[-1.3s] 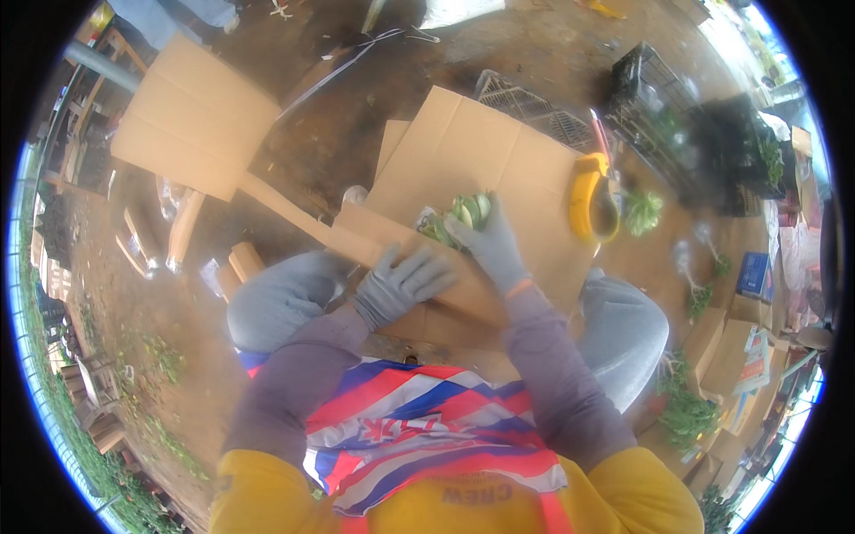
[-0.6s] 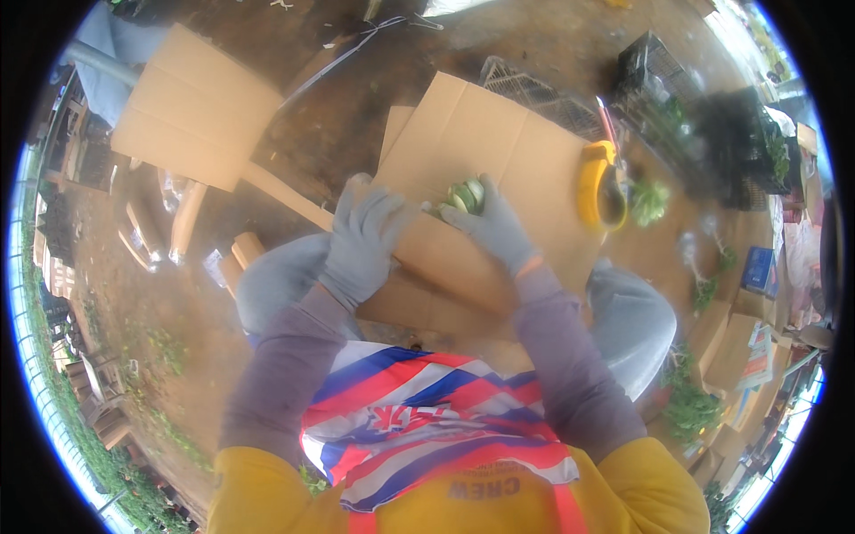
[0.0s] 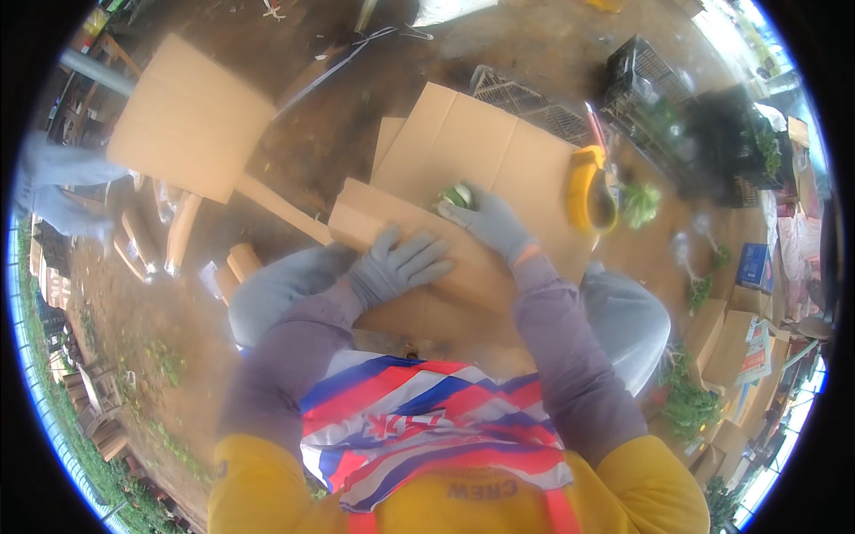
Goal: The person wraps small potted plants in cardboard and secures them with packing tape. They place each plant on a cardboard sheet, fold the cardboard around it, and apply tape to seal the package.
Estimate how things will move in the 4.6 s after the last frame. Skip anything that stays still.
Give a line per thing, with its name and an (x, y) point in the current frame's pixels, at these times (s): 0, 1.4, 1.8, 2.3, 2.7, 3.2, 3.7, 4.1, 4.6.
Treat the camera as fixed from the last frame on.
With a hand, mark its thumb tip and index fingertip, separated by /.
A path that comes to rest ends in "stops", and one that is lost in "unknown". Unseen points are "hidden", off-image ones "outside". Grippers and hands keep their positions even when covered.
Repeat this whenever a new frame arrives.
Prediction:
brown cardboard wrapping sheet: (427, 243) (440, 245) (448, 233) (459, 220) (460, 213) (459, 212) (465, 211) (469, 215) (476, 213)
left hand: (416, 274)/(450, 259) (426, 282)/(467, 241) (434, 272)/(478, 210) (442, 255)/(487, 187) (442, 244)/(485, 180) (438, 228)/(483, 172) (437, 234)/(481, 176) (432, 239)/(479, 178) (447, 227)/(484, 180)
right hand: (441, 209)/(453, 193) (436, 207)/(437, 205) (437, 184)/(437, 200) (447, 180)/(447, 183) (464, 180)/(449, 175) (523, 134)/(522, 134) (521, 169)/(529, 165) (507, 246)/(524, 184) (510, 232)/(520, 201)

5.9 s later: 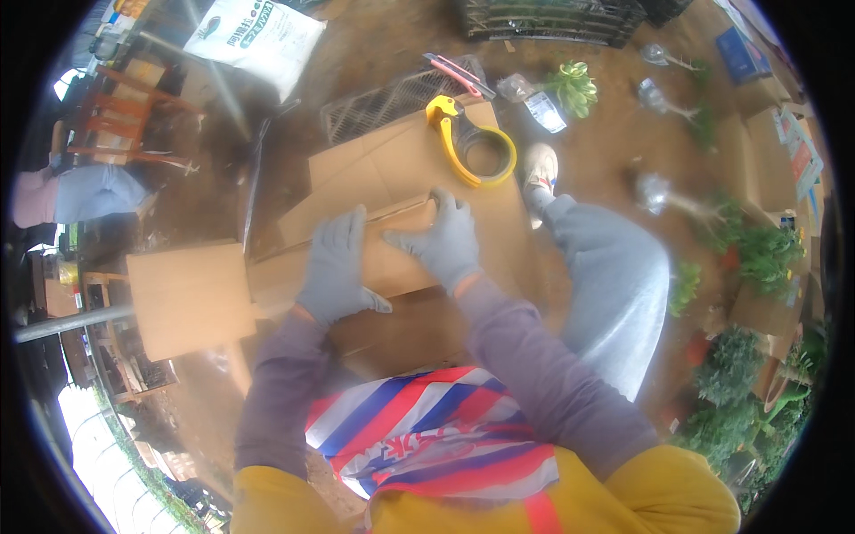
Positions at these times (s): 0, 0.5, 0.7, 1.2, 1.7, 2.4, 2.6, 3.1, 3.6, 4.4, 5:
brown cardboard wrapping sheet: (358, 260) (360, 254) (358, 253) (362, 239) (364, 271) (354, 272) (355, 267) (359, 263) (359, 261) (359, 268) (356, 270)
small variegated plant with bagged roots: hidden hidden hidden (424, 199) (438, 220) hidden hidden hidden hidden hidden hidden
left hand: (387, 296)/(358, 213) (378, 286)/(356, 210) (382, 282)/(357, 209) (380, 269)/(348, 195) (401, 289)/(368, 241) (408, 278)/(374, 226) (408, 267)/(369, 216) (380, 204)/(371, 211) (370, 192)/(360, 199) (399, 232)/(373, 223) (418, 272)/(366, 218)
right hand: (389, 240)/(437, 195) (385, 225)/(421, 182) (385, 222)/(418, 183) (536, 155)/(529, 154) (489, 181)/(487, 181) (428, 220)/(431, 181) (430, 207)/(438, 175) (422, 208)/(433, 179) (423, 212)/(434, 185) (428, 196)/(432, 179) (431, 204)/(423, 184)

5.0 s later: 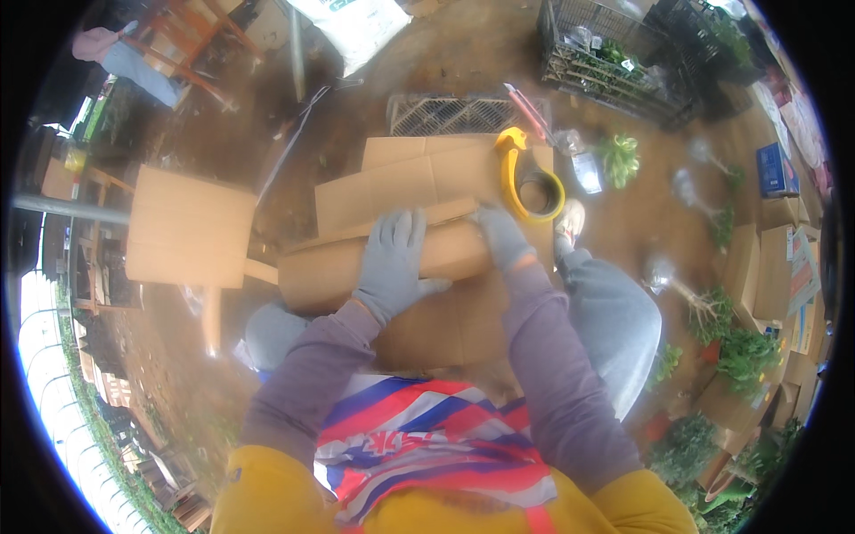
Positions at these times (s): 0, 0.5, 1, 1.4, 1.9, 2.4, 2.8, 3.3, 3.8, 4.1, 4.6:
brown cardboard wrapping sheet: (385, 259) (386, 256) (381, 258) (386, 254) (386, 254) (397, 256) (394, 256) (393, 252) (386, 233) (387, 226) (390, 247)
small variegated plant with bagged roots: hidden hidden hidden hidden hidden hidden hidden hidden hidden (459, 197) (461, 222)
yellow tape dispenser: (530, 178) (528, 173) (499, 155) (533, 282) (514, 311) (369, 180) (383, 254) (420, 305) (580, 275) (599, 255) (523, 167)
left hand: (445, 279)/(419, 212) (447, 281)/(418, 215) (451, 276)/(419, 216) (457, 267)/(427, 217) (453, 272)/(422, 209) (401, 286)/(354, 241) (407, 278)/(363, 246) (401, 275)/(373, 224) (403, 261)/(386, 196) (396, 245)/(400, 174) (442, 264)/(428, 197)
right hand: (471, 221)/(470, 201) (528, 207)/(529, 168) (502, 129)/(505, 119) (535, 268)/(546, 241) (506, 293)/(525, 266) (348, 157)/(364, 142) (355, 241)/(374, 219) (406, 296)/(429, 265) (601, 260)/(600, 239) (625, 237)/(621, 223) (551, 147)/(542, 142)

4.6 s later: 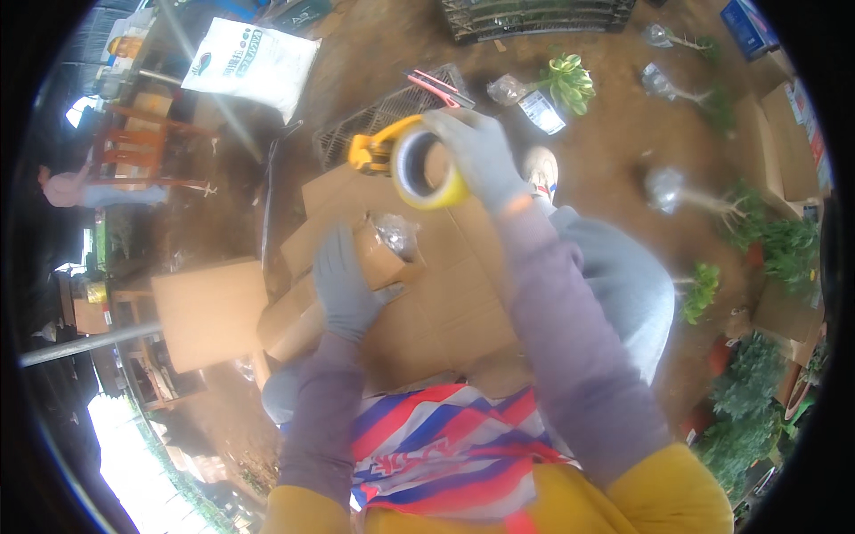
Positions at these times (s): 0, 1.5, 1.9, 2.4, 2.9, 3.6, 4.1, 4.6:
brown cardboard wrapping sheet: (337, 287) (331, 277) (331, 269) (317, 245) (325, 255) (330, 250) (328, 254) (327, 243)
small variegated plant with bagged roots: (395, 236) (406, 228) (407, 224) (387, 200) (407, 239) (405, 223) (407, 211) (405, 206)
yellow tape dispenser: (417, 162) (446, 354) (441, 335) (528, 250) (496, 231) (499, 211) (403, 305) (515, 283)
left hand: (398, 280)/(349, 229) (394, 268)/(357, 210) (386, 265)/(356, 204) (364, 249)/(345, 181) (370, 278)/(363, 214) (396, 266)/(355, 205) (396, 251)/(356, 193) (355, 264)/(347, 187)
right hand: (431, 128)/(428, 124) (462, 337)/(462, 321) (465, 305)/(455, 295) (578, 225)/(566, 207) (531, 201)/(526, 176) (510, 173)/(495, 169) (408, 280)/(414, 278) (542, 271)/(535, 257)

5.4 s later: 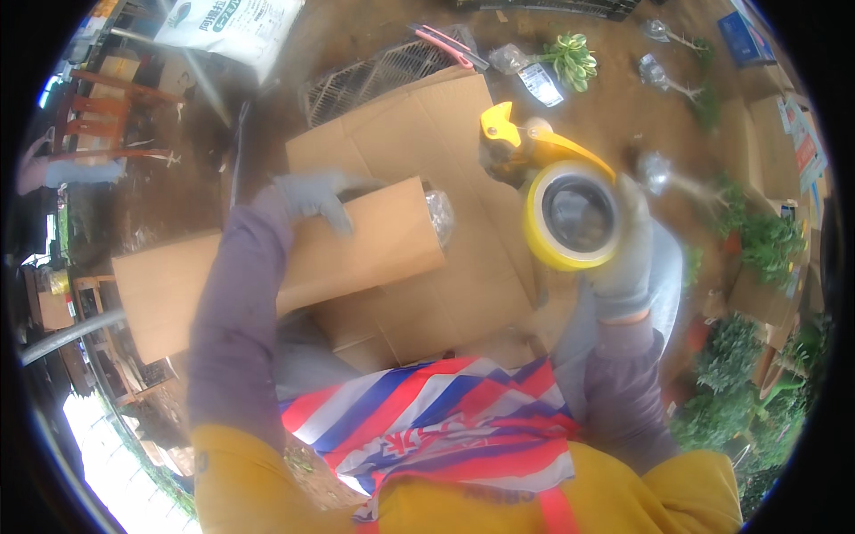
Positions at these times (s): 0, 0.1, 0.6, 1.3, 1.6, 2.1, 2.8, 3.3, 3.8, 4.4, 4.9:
brown cardboard wrapping sheet: (334, 251) (332, 235) (335, 222) (333, 214) (336, 216) (340, 227) (332, 222) (329, 214) (335, 202) (351, 259) (346, 256)
small variegated plant with bagged roots: (440, 216) (436, 207) (431, 197) (427, 194) (426, 196) (430, 211) (434, 188) (430, 184) (420, 175) (435, 238) (432, 241)
yellow tape dispenser: (558, 198) (557, 200) (533, 203) (386, 106) (454, 93) (468, 136) (441, 291) (427, 330) (542, 266) (504, 189) (443, 146)
left hand: (345, 232)/(381, 189) (355, 219)/(376, 168) (405, 258)/(373, 193) (398, 243)/(373, 180) (399, 246)/(374, 189) (405, 253)/(379, 212) (382, 243)/(373, 180) (410, 236)/(373, 155) (350, 224)/(366, 146) (409, 288)/(381, 221) (419, 269)/(381, 224)
right hand: (625, 191)/(594, 178) (619, 190)/(591, 177) (589, 191)/(567, 177) (384, 66)/(372, 62) (463, 45)/(452, 50) (480, 89)/(468, 97) (464, 276)/(462, 262) (437, 308)/(442, 293) (591, 246)/(577, 222) (543, 171)/(536, 143) (439, 104)/(427, 113)

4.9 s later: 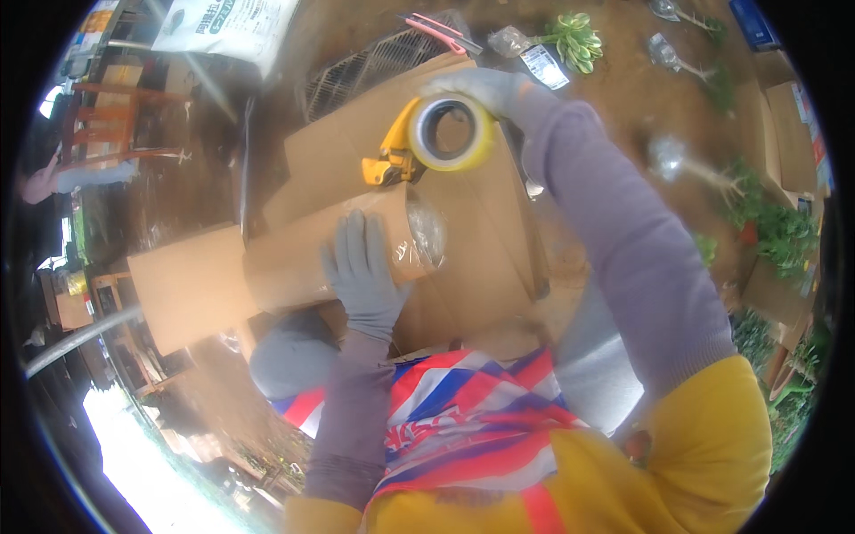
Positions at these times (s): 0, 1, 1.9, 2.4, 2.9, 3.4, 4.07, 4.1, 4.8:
brown cardboard wrapping sheet: (341, 251) (326, 213) (318, 210) (334, 240) (327, 243) (329, 230) (320, 220) (320, 220) (326, 209)
small variegated plant with bagged roots: (426, 234) (416, 182) (404, 167) (414, 205) (413, 208) (409, 191) (396, 162) stops
yellow tape dispenser: (436, 136) (398, 298) (531, 227) (522, 220) (377, 106) (504, 135) (400, 293) (407, 299) (454, 134)
left hand: (415, 261)/(373, 219) (366, 220)/(365, 146) (393, 198)/(364, 134) (364, 251)/(369, 165) (397, 233)/(378, 203) (408, 231)/(365, 174) (396, 212)/(356, 132) (395, 212)/(356, 132) (380, 221)/(356, 136)
right hand: (428, 94)/(418, 103) (409, 278)/(408, 263) (587, 207)/(576, 185) (570, 201)/(568, 173) (374, 68)/(356, 69) (501, 100)/(480, 96) (409, 270)/(412, 256) (416, 280)/(421, 263) (394, 240)/(385, 239)

